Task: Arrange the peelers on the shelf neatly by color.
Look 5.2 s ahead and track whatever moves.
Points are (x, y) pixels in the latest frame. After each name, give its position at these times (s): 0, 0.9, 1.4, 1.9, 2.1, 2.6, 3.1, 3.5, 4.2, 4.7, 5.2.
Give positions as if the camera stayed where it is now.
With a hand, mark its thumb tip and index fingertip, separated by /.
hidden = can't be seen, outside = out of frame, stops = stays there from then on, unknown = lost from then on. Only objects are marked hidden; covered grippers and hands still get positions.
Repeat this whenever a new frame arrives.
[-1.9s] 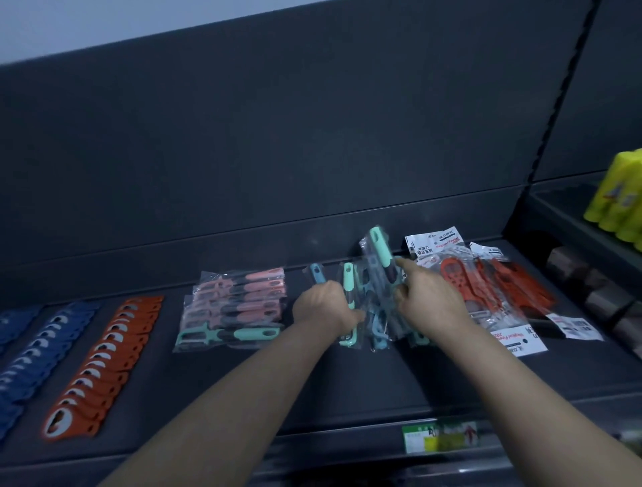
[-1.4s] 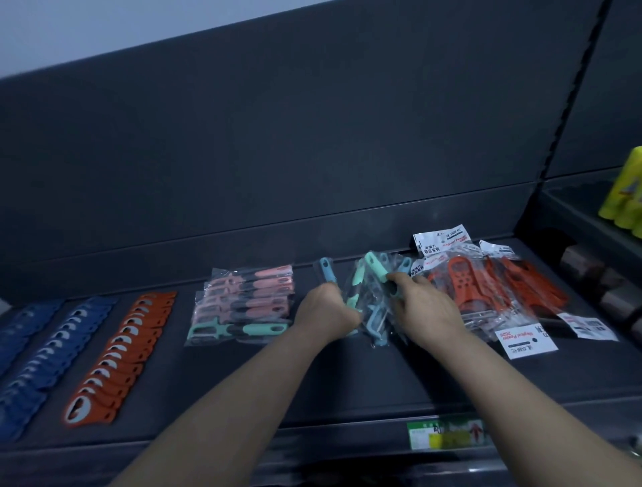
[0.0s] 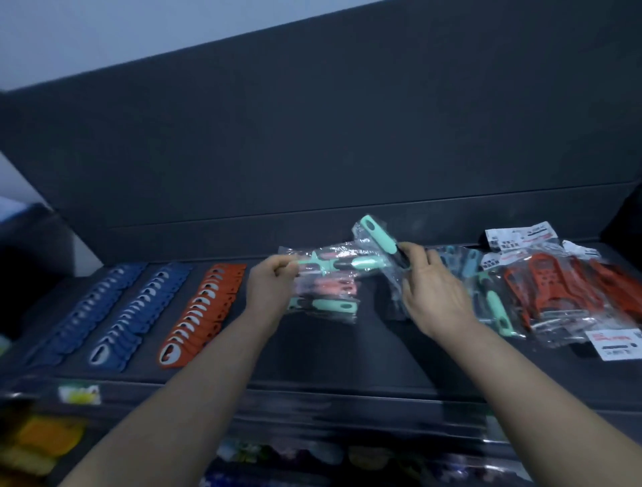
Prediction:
mint green peeler in clear bag: (394, 252) (311, 298) (288, 297) (285, 275) (296, 272) (277, 314) (292, 323) (293, 319) (300, 319) stops
mint green peeler in clear bag: (336, 264) (307, 313) (301, 310) stops
mint green peeler in clear bag: (494, 304) (494, 304) (494, 304) (494, 304) (494, 304) (494, 304) (494, 304) (494, 304) (477, 280) (469, 275) (413, 250)
left hand: (294, 266)/(302, 265) (265, 301)/(259, 290) (259, 291)/(263, 291) (280, 311)/(278, 292) (262, 294)/(264, 283) (250, 307)/(250, 302) (272, 322)/(265, 298) (270, 326)/(269, 299) (411, 289)/(414, 283) (432, 292)/(429, 268) (386, 219)/(394, 242)
right hand: (404, 272)/(401, 239) (320, 310)/(328, 297) (307, 305)/(300, 289) (280, 279)/(281, 289) (304, 297)/(300, 292) (301, 323)/(297, 295) (312, 332)/(315, 302) (320, 324)/(312, 304) (490, 310)/(469, 290) (466, 303)/(484, 279) (469, 290)/(439, 245)

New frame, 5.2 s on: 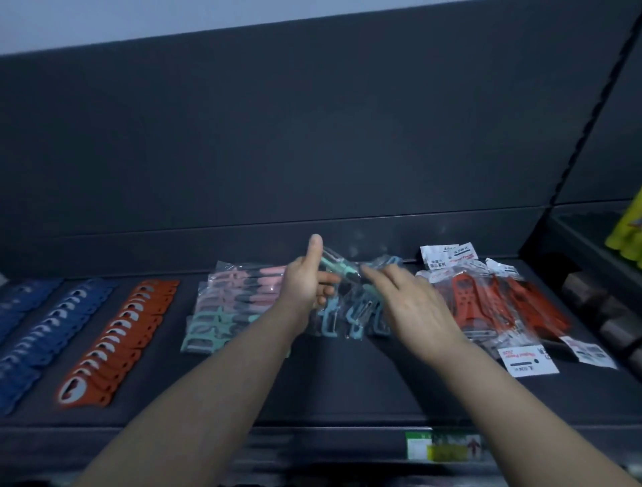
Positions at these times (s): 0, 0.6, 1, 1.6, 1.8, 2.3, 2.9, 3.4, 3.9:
mint green peeler in clear bag: (346, 269) (212, 346) (209, 361) (209, 362) (225, 356) stops
blue peeler in clear bag: (331, 311) (331, 311) (331, 311) (331, 311) (331, 311) (331, 311) (332, 305) (347, 285) (281, 290)
blue peeler in clear bag: hidden (368, 292) (368, 292) (368, 292) (368, 292) (369, 287) (358, 282) (371, 262) (319, 268)
left hand: (319, 239)/(329, 261) (190, 342)/(183, 334) (194, 360)/(184, 333) (206, 338)/(196, 305) (251, 320)/(251, 312) (337, 317)/(316, 307) (332, 311)/(311, 301) (336, 304)/(326, 288) (265, 305)/(257, 297)
right hand: (398, 310)/(370, 265) (237, 340)/(225, 322) (240, 374)/(235, 344) (244, 356)/(246, 326) (314, 333)/(303, 317) (394, 299)/(367, 272) (369, 275)/(364, 269) (379, 270)/(374, 256) (329, 284)/(323, 256)

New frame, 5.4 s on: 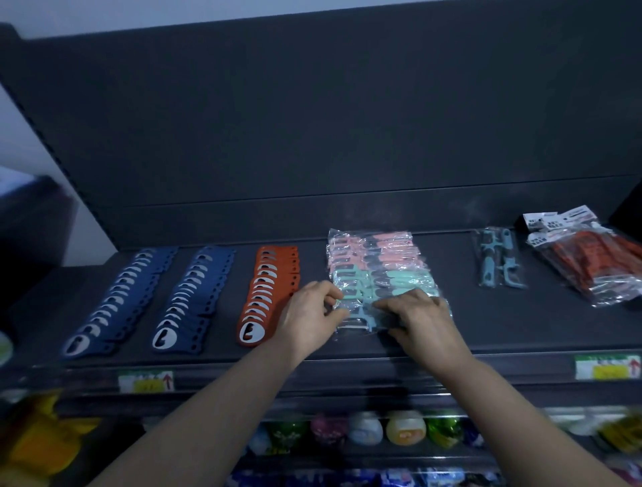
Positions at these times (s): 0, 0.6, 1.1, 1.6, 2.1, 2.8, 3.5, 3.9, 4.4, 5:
blue peeler in clear bag: (488, 258) (488, 258) (488, 258) (491, 249) (495, 243) (457, 237) (411, 337) (397, 329) stops
blue peeler in clear bag: (509, 258) (509, 258) (509, 258) (512, 255) (511, 260) (464, 258) (449, 269) (414, 313) (385, 332) (385, 334)
left hand: (348, 307)/(342, 293) (361, 325)/(349, 294) (452, 276)/(451, 277) (478, 268)/(470, 260) (500, 275)/(479, 264) (434, 263)/(414, 253) (367, 342)/(363, 321) (362, 340)/(358, 312) (351, 340)/(347, 320) (350, 324)/(339, 304)
right hand: (389, 328)/(372, 296) (395, 318)/(403, 279) (526, 288)/(499, 272) (526, 282)/(497, 274) (547, 248)/(520, 234) (490, 274)/(490, 260) (478, 300)/(469, 271) (467, 331)/(437, 307) (424, 339)/(399, 321) (411, 332)/(431, 297)

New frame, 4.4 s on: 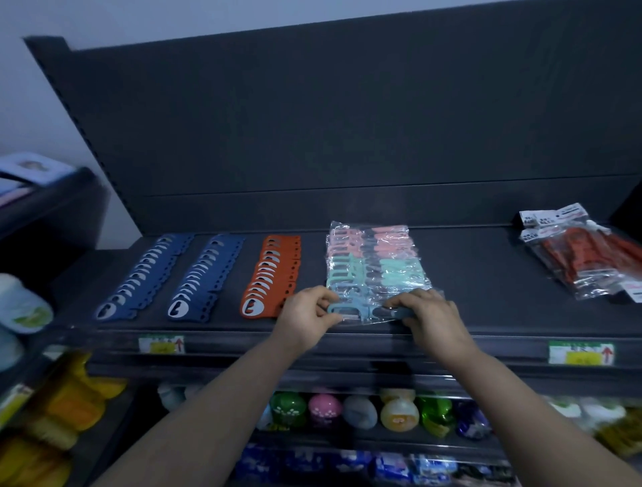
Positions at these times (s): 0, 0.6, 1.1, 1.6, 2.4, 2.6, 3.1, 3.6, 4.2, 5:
orange peeler in labeled bag: hidden hidden hidden hidden (589, 225) (585, 222) (571, 243) (530, 222) (521, 221) (532, 223)
orange peeler in labeled bag: hidden hidden hidden hidden (586, 251) (572, 247) (590, 263) (579, 271) (579, 271) (582, 265)
left hand: (340, 316)/(337, 299) (340, 303)/(332, 286) (349, 272)/(331, 258) (412, 263)/(418, 258) (555, 242)/(543, 229) (543, 234)/(538, 228) (538, 252)/(509, 259) (485, 225)/(485, 233) (481, 222)/(486, 229) (497, 231)/(495, 221)
right hand: (406, 319)/(384, 301) (395, 312)/(417, 283) (386, 293)/(396, 262) (464, 275)/(450, 263) (606, 250)/(590, 248) (618, 253)/(583, 217) (605, 250)/(588, 229) (591, 259)/(569, 242) (546, 245)/(520, 241) (582, 249)/(558, 240)

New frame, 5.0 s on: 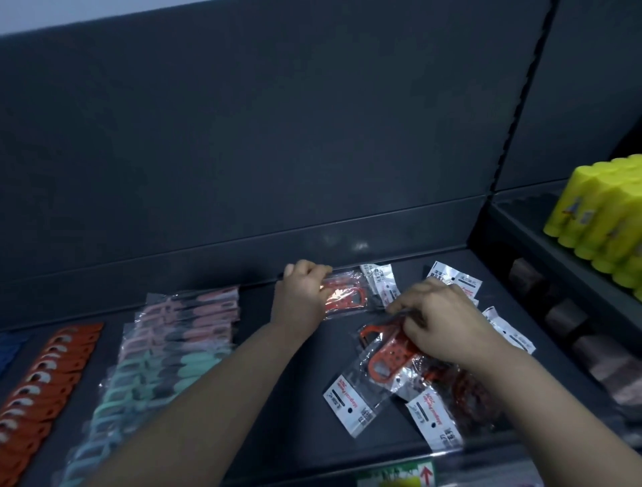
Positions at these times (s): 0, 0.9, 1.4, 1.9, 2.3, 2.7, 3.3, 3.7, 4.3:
orange peeler in labeled bag: (391, 356) (384, 346) (380, 341) (348, 284) (346, 310) (350, 306) hidden hidden (349, 302)
orange peeler in labeled bag: hidden hidden hidden hidden (395, 336) (395, 336) (397, 329) (391, 319) (366, 321)
left hand: (331, 289)/(331, 273) (325, 298)/(314, 269) (349, 287)/(345, 278) (345, 293)/(341, 301) (329, 297)/(325, 284) (329, 302)/(330, 306) (393, 346)/(378, 314) (382, 338)/(367, 310) (358, 339)/(344, 304)
right hand: (405, 318)/(383, 305) (386, 328)/(394, 327) (382, 324)/(388, 321) (358, 306)/(361, 300) (358, 309)/(343, 276) (409, 300)/(395, 286) (417, 326)/(410, 293) (431, 308)/(425, 280) (437, 340)/(425, 321)

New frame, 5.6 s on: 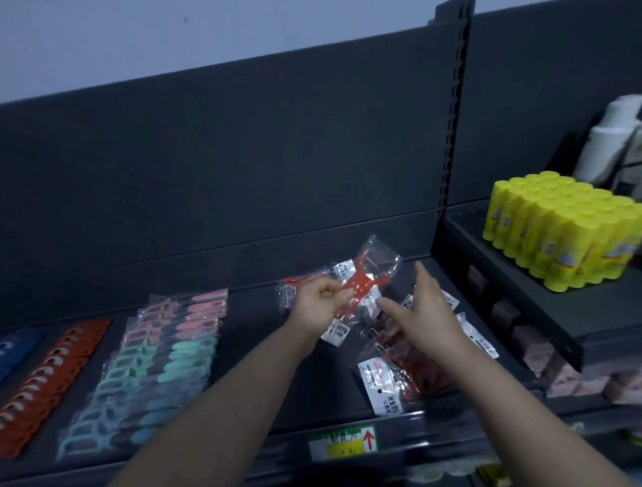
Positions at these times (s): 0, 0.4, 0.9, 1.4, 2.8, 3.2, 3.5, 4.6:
orange peeler in labeled bag: (362, 282) (331, 286) (318, 298) (317, 301) (301, 308) (307, 303) hidden hidden
orange peeler in labeled bag: hidden hidden hidden hidden (412, 323) (409, 329) (406, 334) (411, 282)
left hand: (353, 293)/(349, 294) (318, 282)/(300, 273) (308, 309)/(306, 311) (309, 307)/(308, 299) (302, 285)/(300, 294) (317, 275)/(318, 267) (374, 311)/(372, 313) (404, 239)/(409, 247)
right hand: (376, 300)/(417, 260) (364, 295)/(349, 273) (338, 292)/(359, 283) (368, 274)/(380, 272) (319, 329)/(317, 292) (342, 305)/(340, 277) (424, 306)/(407, 297) (426, 323)/(444, 292)

